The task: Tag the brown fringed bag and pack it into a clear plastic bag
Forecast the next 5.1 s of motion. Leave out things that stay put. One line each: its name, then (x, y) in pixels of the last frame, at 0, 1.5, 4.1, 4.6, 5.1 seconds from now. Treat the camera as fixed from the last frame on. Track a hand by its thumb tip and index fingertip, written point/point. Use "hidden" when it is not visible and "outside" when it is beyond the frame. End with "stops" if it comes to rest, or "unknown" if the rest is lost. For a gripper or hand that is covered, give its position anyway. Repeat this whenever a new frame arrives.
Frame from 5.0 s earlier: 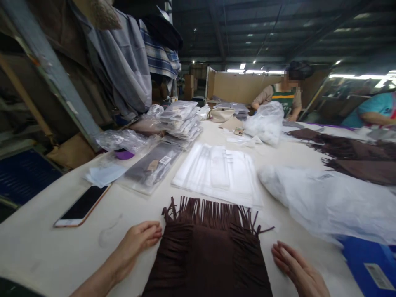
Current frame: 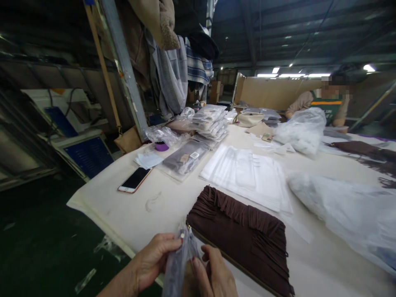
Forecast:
clear plastic bag with barcode: (246, 174) (246, 174) (243, 169) (246, 165) (249, 164)
plastic-wrapped strap: (178, 264) (158, 262) hidden hidden hidden
left hand: (186, 246)/(186, 252) (210, 221)/(219, 220) unknown

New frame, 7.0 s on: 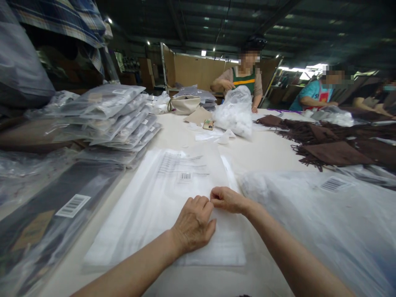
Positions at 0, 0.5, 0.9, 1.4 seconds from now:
clear plastic bag with barcode: (189, 200) (190, 197) (187, 205) (182, 222)
left hand: (210, 220)/(211, 214) (196, 203)/(197, 208) (121, 212)/(128, 214) (101, 268)/(106, 253)
right hand: (214, 203)/(215, 204) (211, 213)/(213, 208) (244, 229)/(224, 216) (248, 264)/(250, 259)

